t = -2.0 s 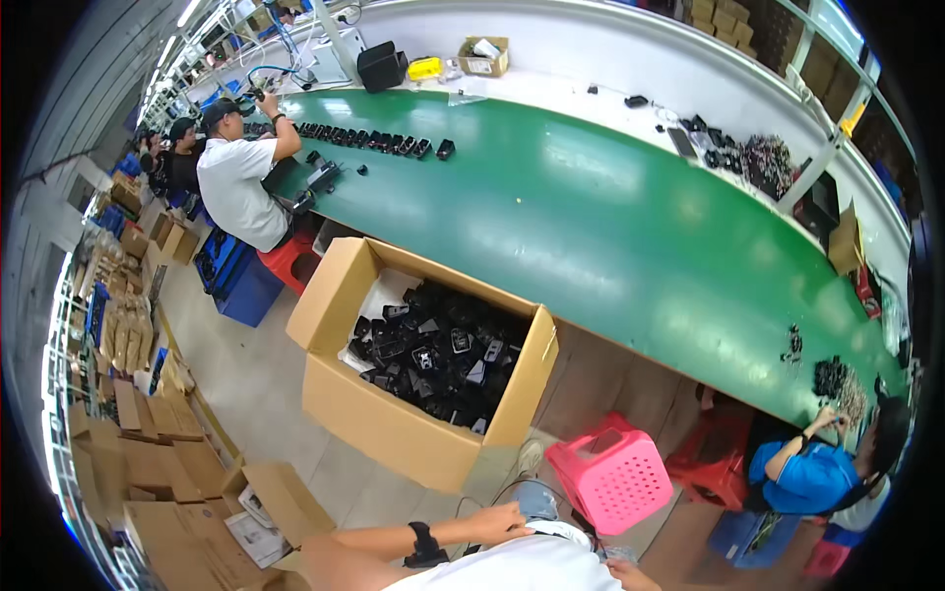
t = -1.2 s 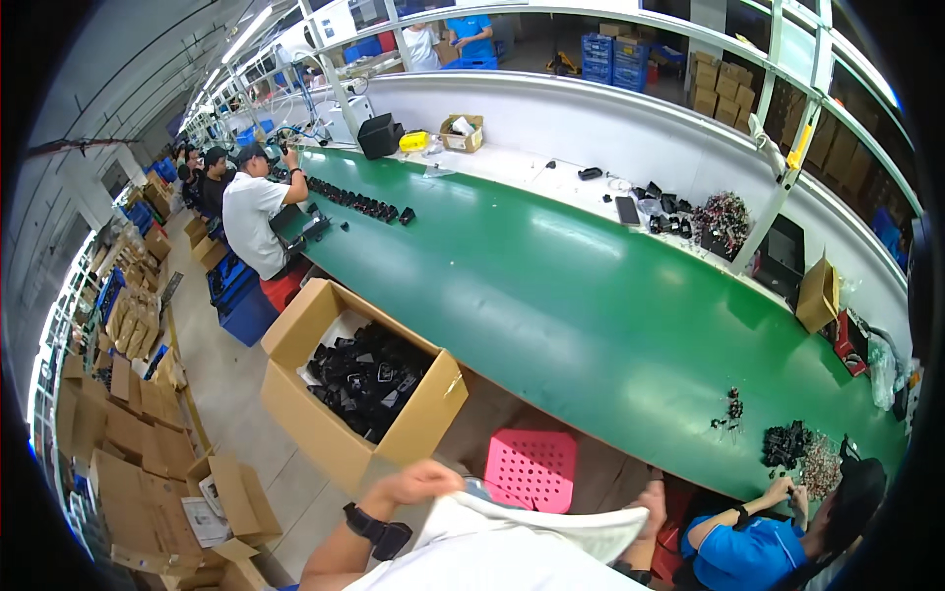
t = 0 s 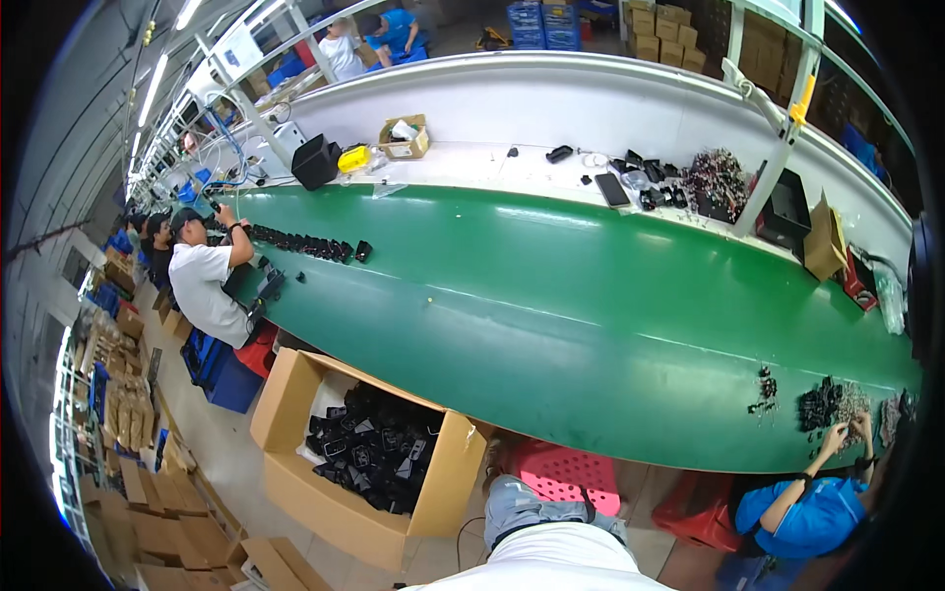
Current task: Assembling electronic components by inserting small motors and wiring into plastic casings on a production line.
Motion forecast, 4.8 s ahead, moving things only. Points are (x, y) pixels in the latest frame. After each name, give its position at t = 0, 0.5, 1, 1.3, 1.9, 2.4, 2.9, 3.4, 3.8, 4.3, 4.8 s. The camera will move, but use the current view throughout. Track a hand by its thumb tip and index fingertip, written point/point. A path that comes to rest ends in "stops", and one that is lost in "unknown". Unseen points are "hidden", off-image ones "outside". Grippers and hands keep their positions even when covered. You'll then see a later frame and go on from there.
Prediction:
pink plastic stool: (567, 473) (567, 473) (561, 499) (544, 513) hidden hidden (502, 485) stops
left hand: (473, 562)/(485, 563) (467, 541)/(476, 544) (528, 383)/(523, 356) (528, 383)/(522, 355) unknown
right hand: (687, 520)/(683, 519) (654, 553)/(650, 549) (605, 484)/(610, 478) (584, 498)/(589, 493) (591, 459)/(595, 452) (561, 405)/(561, 397) (543, 406)/(540, 398) (538, 400)/(534, 391) (552, 442)/(547, 432) (623, 492)/(617, 482) (610, 467)/(602, 464)

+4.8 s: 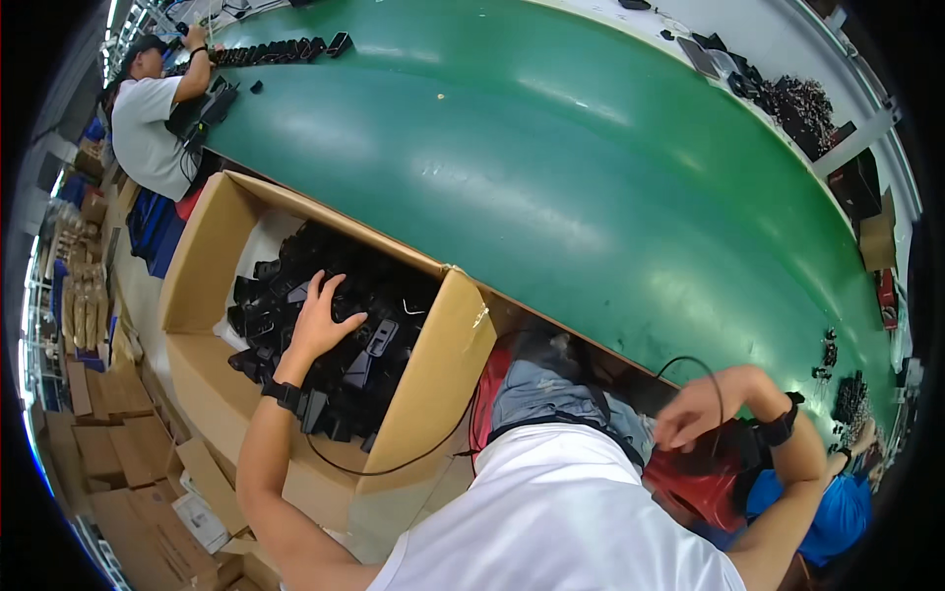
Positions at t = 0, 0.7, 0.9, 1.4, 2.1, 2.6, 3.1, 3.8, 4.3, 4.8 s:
bunch of small wired circuit boards: (828, 353) (828, 353) (820, 352) (718, 262) (696, 270) stops
black plastic casing: hidden hidden (557, 151) (681, 186) (689, 172) (707, 200) (706, 207) (705, 204) (708, 197) (711, 189)
small circuit board with wires: hidden hidden hidden hidden (702, 247) (713, 226) (708, 225) (709, 231) (720, 227) (702, 201)
left hand: (361, 315)/(338, 272) (364, 144)/(356, 139) (553, 145)/(549, 145) (679, 197)/(667, 176) (689, 196)/(685, 156) (690, 240)/(702, 183) (685, 246)/(700, 186) (689, 213)/(698, 201) (685, 213)/(700, 203) (678, 193)/(705, 186)
right hand: (679, 417)/(666, 409) (817, 373)/(839, 373) (801, 343)/(817, 334) (693, 270)/(694, 249) (705, 251)/(705, 235) (717, 235)/(719, 221) (710, 231)/(714, 222) (715, 227)/(711, 227) (725, 223)/(728, 216) (706, 203)/(713, 197)

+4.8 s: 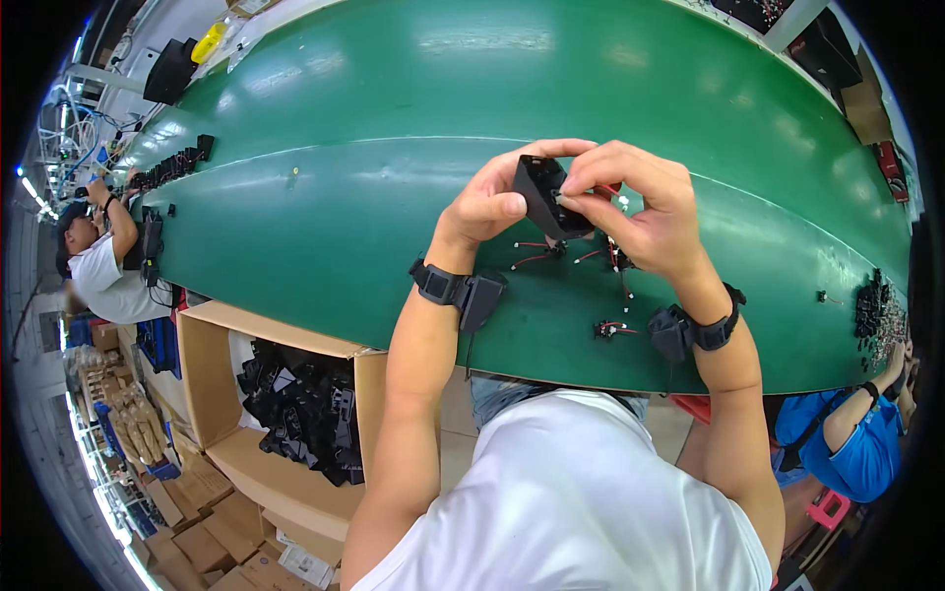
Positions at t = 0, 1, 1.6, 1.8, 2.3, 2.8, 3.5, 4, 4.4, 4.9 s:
black plastic casing: (551, 198) (549, 193) (537, 180) (550, 185) (574, 163) (620, 111) (588, 119) stops
black plastic casing: hidden hidden hidden hidden hidden hidden (331, 398) (305, 397) (522, 258) (571, 263)
small circuit board with wires: (563, 199) (558, 200) (541, 192) (550, 196) hidden hidden hidden hidden hidden hidden
small circuit board with wires: hidden hidden hidden hidden hidden hidden (563, 235) (586, 187) (585, 242) (597, 238)
left hand: (522, 206)/(585, 149) (522, 186)/(587, 141) (504, 168)/(570, 122) (516, 171)/(575, 124) (543, 137)/(582, 122) (557, 263)/(554, 221) (337, 396)/(313, 379) (318, 405)/(295, 376) (498, 286)/(496, 172) (538, 273)/(567, 192)
right hand: (571, 198)/(576, 188) (570, 201)/(575, 190) (561, 200)/(562, 176) (561, 243)/(559, 197) (588, 191)/(570, 183) (616, 135)/(625, 114) (585, 238)/(571, 221) (597, 189)/(592, 179) (597, 248)/(596, 228) (606, 238)/(611, 232)

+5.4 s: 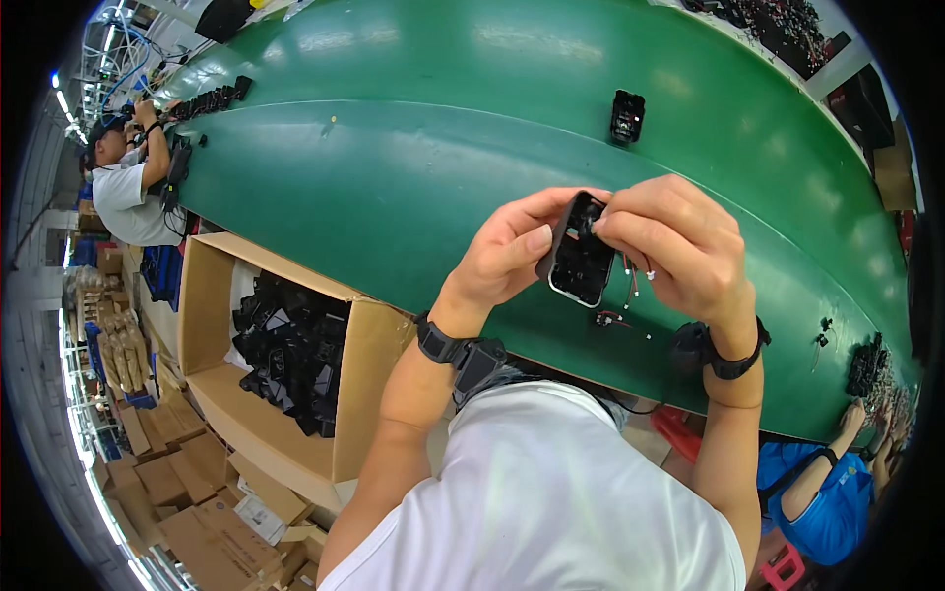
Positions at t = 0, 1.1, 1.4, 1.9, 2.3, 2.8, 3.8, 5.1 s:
black plastic casing: (579, 250) (598, 207) (583, 219) (579, 220) (562, 222) (732, 122) (643, 118) (643, 118)
black plastic casing: hidden hidden hidden hidden hidden (318, 317) (479, 148) (575, 180)
small circuit board with wires: (595, 225) (605, 201) (597, 236) hidden hidden hidden hidden hidden
small circuit board with wires: (569, 230) (569, 230) (569, 230) (569, 230) (569, 230) (569, 230) (562, 228) (592, 150)
left hand: (547, 235)/(597, 191) (585, 233)/(581, 161) (509, 173)/(576, 201) (528, 196)/(565, 260) (513, 188)/(558, 251) (329, 326)/(311, 301) (498, 183)/(482, 113) (543, 182)/(602, 163)
right hand: (626, 239)/(615, 221) (610, 204)/(624, 166) (599, 279)/(601, 223) (609, 227)/(597, 231) (588, 269)/(572, 241) (723, 134)/(726, 121) (576, 235)/(561, 217) (608, 163)/(603, 144)

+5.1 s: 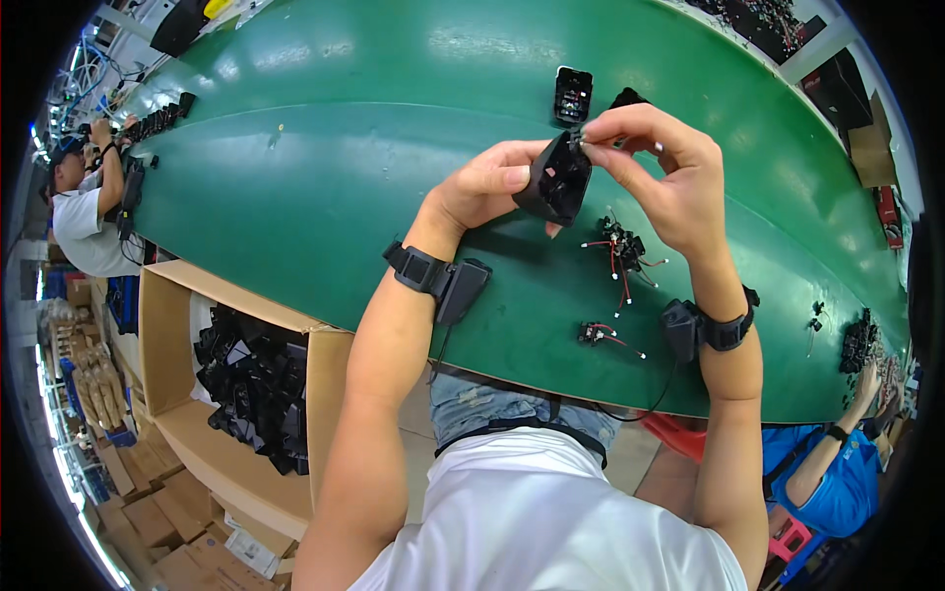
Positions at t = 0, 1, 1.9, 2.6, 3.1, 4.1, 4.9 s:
black plastic casing: (555, 177) (565, 174) (582, 194) (580, 195) (568, 210) (658, 125) (632, 114)
small circuit board with wires: (576, 140) (563, 159) (593, 177) (609, 190) hidden hidden hidden
left hand: (520, 180)/(582, 156) (548, 217)/(588, 138) (577, 212)/(607, 157) (551, 209)/(601, 172) (557, 246)/(566, 177) (294, 413)/(269, 389) (302, 405)/(274, 383)
right hand: (596, 155)/(590, 132) (580, 160)/(590, 152) (594, 178)/(598, 172) (591, 187)/(591, 151) (599, 202)/(584, 179) (666, 123)/(685, 136) (607, 240)/(614, 190)

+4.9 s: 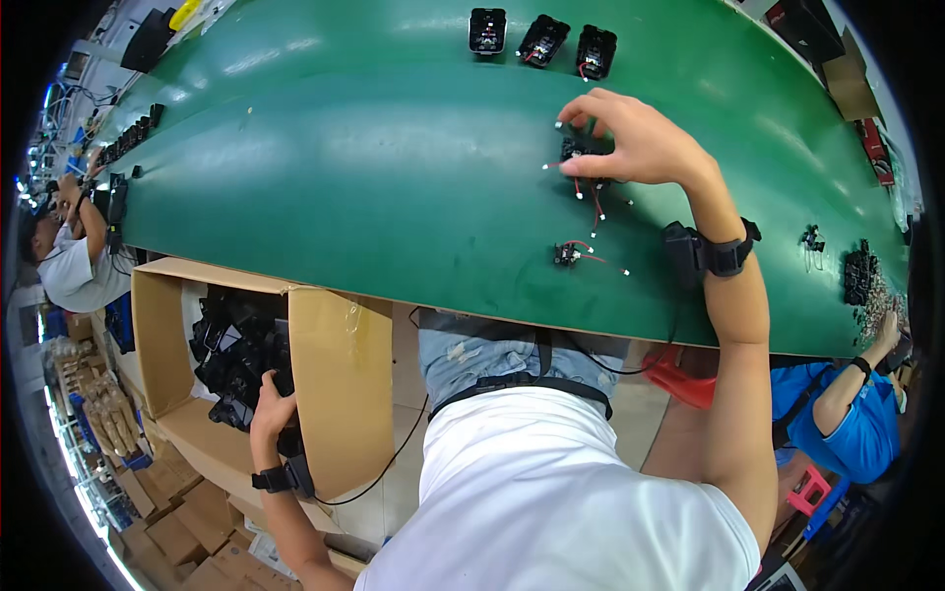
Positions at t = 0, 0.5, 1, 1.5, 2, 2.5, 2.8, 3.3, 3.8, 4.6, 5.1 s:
bunch of small wired circuit boards: (585, 160) (585, 160) (585, 160) (577, 159) (578, 153) (576, 194) stops
black plastic casing: hidden hidden hidden (350, 144) (518, 75) (536, 81) (544, 87) (549, 91) (548, 90) (532, 79) (559, 86)
small circuit board with wires: hidden hidden hidden hidden hidden (598, 126) (609, 110) (593, 86) (568, 117) (578, 108) (587, 85)
left hand: (298, 389)/(269, 372) (300, 391)/(286, 375) (236, 375)/(216, 354) (381, 149)/(365, 113) (530, 96)/(524, 38) (553, 98)/(529, 45) (562, 112)/(543, 59) (570, 115)/(552, 60) (564, 111)/(552, 63) (539, 88)/(532, 51) (554, 101)/(557, 48)
right hand: (569, 167)/(572, 121) (592, 176)/(585, 137) (603, 161)/(593, 124) (580, 171)/(569, 146) (580, 163)/(568, 133) (592, 132)/(590, 109) (596, 117)/(603, 103) (606, 100)/(589, 73) (584, 112)/(577, 101) (583, 105)/(584, 97) (598, 96)/(597, 82)

